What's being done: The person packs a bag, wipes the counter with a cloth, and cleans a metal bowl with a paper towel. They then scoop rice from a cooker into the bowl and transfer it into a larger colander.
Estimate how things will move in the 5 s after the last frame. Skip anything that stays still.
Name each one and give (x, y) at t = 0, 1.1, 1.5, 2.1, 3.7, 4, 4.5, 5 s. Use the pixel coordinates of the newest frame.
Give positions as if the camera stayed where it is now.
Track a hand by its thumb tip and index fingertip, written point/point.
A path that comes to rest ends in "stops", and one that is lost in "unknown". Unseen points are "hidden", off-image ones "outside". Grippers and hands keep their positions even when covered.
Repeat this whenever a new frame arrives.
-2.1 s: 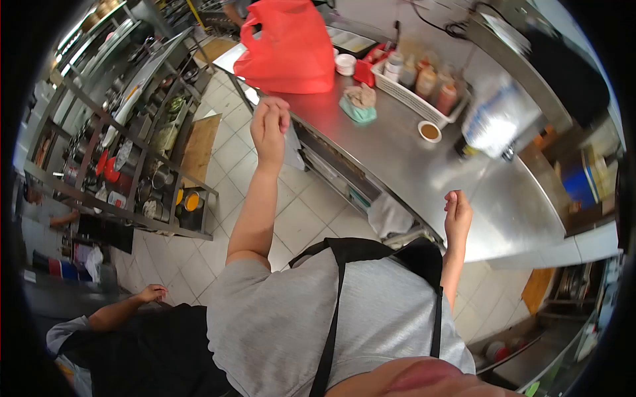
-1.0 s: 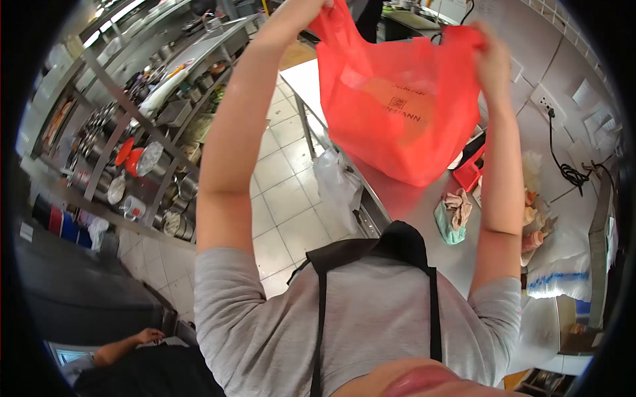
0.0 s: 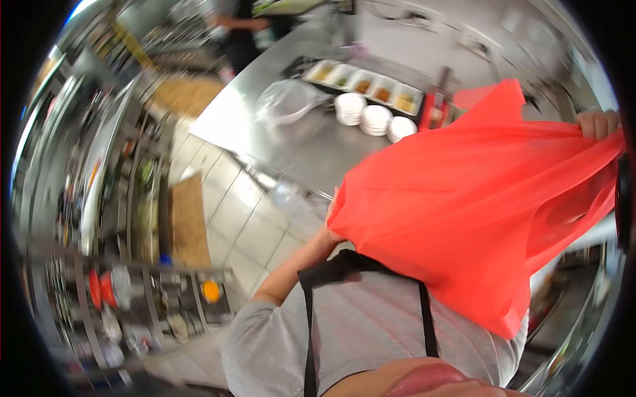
red tote bag: (462, 203) (549, 358) (583, 302) (591, 215) (598, 227) (595, 227) (600, 225) (600, 225)
left hand: (340, 182)/(367, 183) (519, 322)/(517, 325) (547, 284)/(546, 288) (561, 223)/(561, 223) (590, 245)/(585, 230) (586, 249)/(585, 235) unknown

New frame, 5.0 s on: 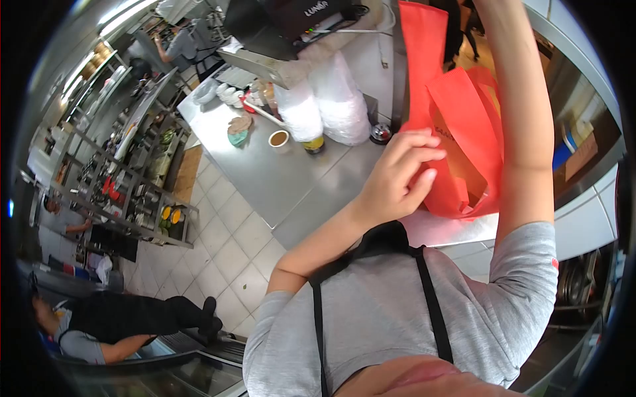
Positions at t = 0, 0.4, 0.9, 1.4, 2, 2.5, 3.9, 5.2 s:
red tote bag: (457, 144) (457, 144) (452, 159) (450, 162) (456, 165) (466, 159) (461, 154) (458, 157)
white order slip: hidden (464, 160) (461, 156) (447, 156) (469, 149) (484, 157) (489, 169) hidden

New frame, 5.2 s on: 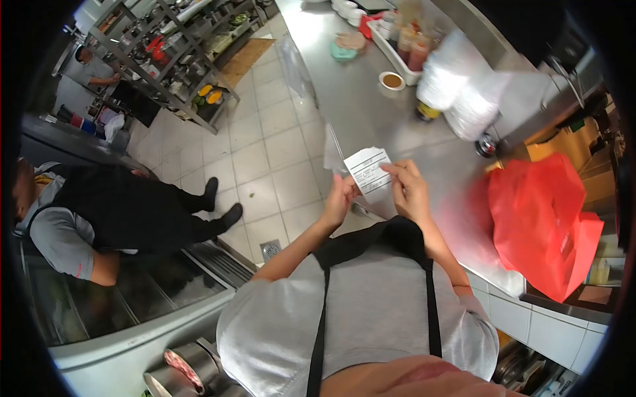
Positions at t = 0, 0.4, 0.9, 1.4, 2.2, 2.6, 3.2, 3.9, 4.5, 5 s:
white order slip: (370, 172) (256, 139) (275, 54) outside hidden hidden hidden hidden hidden hidden
beige cleaning cloth: (350, 41) (350, 41) (350, 41) (350, 41) (350, 41) (350, 41) (346, 28) (336, 81) (409, 119) (393, 143)
left hand: (341, 172)/(366, 167) (255, 137)/(255, 132) (272, 51)/(274, 43) outside outside outside (332, 18)/(336, 13) (332, 56)/(342, 54) (367, 73)/(373, 77) (390, 95)/(404, 91)
right hand: (395, 175)/(386, 166) (275, 144)/(267, 138) (302, 54)/(299, 53) (321, 55)/(323, 52) (342, 65)/(347, 65) (331, 40)/(334, 40) (339, 4)/(341, 6) (330, 29)/(331, 33) (371, 148)/(374, 151) (406, 170)/(415, 183)

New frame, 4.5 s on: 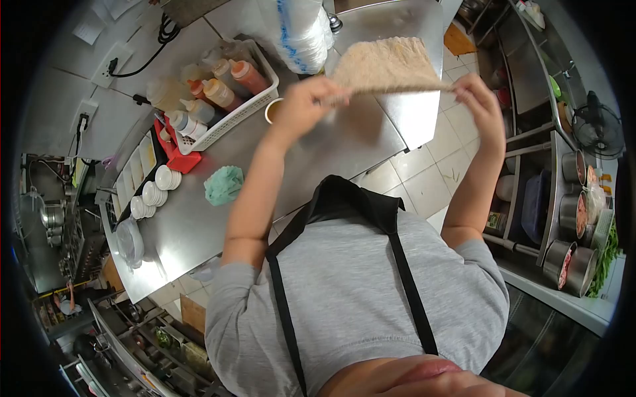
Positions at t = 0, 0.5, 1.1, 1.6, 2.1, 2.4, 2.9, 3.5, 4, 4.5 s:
beige cleaning cloth: (388, 67) (367, 104) (338, 104) (215, 203) (157, 245) (158, 243) (158, 243) (158, 243) (158, 243) (168, 243)
mint green cleaning cloth: (224, 185) (224, 185) (219, 183) (192, 269) (189, 297) (175, 290) (186, 226) (220, 210) (240, 193) (248, 186)
left hand: (342, 106)/(346, 100) (327, 100)/(317, 85) (236, 180)/(222, 180) (171, 277)/(175, 272) (192, 302)/(191, 302) (165, 286)/(161, 287) (166, 244)/(162, 243) (205, 260)/(204, 256) (172, 225)/(166, 224) (177, 237)/(166, 230)
right hand: (455, 95)/(454, 94) (404, 87)/(409, 80) (337, 120)/(332, 97) (223, 222)/(207, 209) (159, 261)/(158, 250) (156, 280)/(155, 281) (185, 203)/(188, 188) (270, 209)/(261, 203) (255, 178)/(250, 155) (246, 205)/(237, 184)

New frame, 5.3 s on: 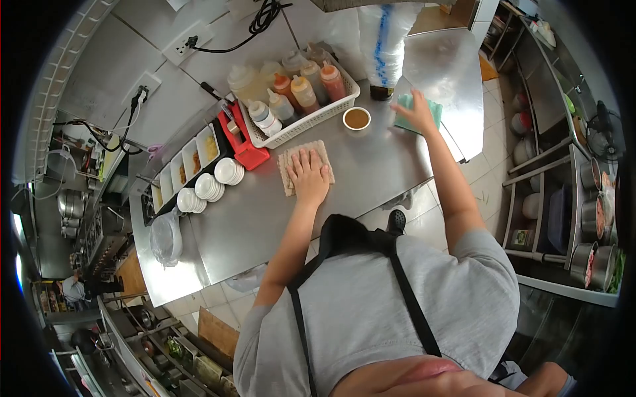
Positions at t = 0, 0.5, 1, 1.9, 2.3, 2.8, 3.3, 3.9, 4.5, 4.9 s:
beige cleaning cloth: (305, 167) (312, 166) (388, 151) hidden hidden hidden hidden hidden hidden hidden
white mug with orange interior: hidden hidden hidden hidden hidden (535, 26) (535, 26) (534, 24) (531, 15) outside
left hand: (325, 167)/(312, 151) (325, 168)/(311, 152) (423, 144)/(415, 134) (555, 59)/(555, 62) (546, 27)/(546, 30) (534, 5)/(535, 8) outside (514, 5)/(514, 7) (513, 7)/(512, 5) outside
right hand: (393, 107)/(412, 86) (391, 101)/(418, 72) (504, 160)/(505, 153) (550, 116)/(550, 115) (551, 99)/(552, 101) (530, 32)/(528, 32) (533, 22)/(533, 24) (534, 26)/(533, 27) (533, 18)/(532, 19) outside

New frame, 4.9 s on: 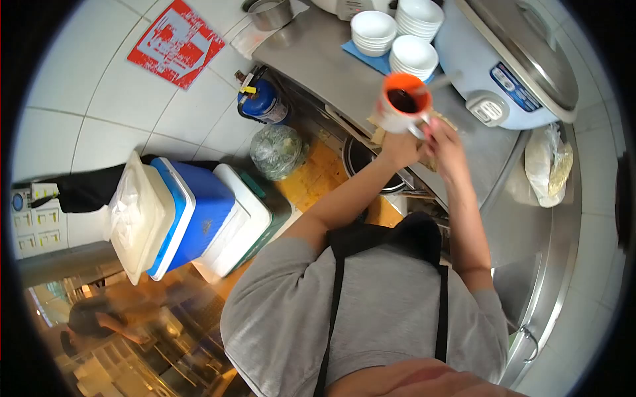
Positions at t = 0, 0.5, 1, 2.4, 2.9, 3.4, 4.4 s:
steel colander bowl: (370, 164) (370, 164) (370, 164) (369, 167) (365, 175) (393, 222) (347, 211)
large steel colander: hidden hidden hidden hidden (345, 156) (369, 165) (351, 168)
left hand: (429, 146)/(428, 123) (422, 137)/(414, 115) (427, 136)/(417, 110) (323, 244)/(324, 241) (342, 204)/(346, 207) (359, 177)/(357, 179) (331, 178)/(331, 178)
right hand: (432, 121)/(425, 126) (315, 37)/(312, 47) (317, 39)/(316, 41) (375, 193)/(375, 187) (378, 196)/(382, 187) (404, 249)/(407, 243) (353, 216)/(354, 207)

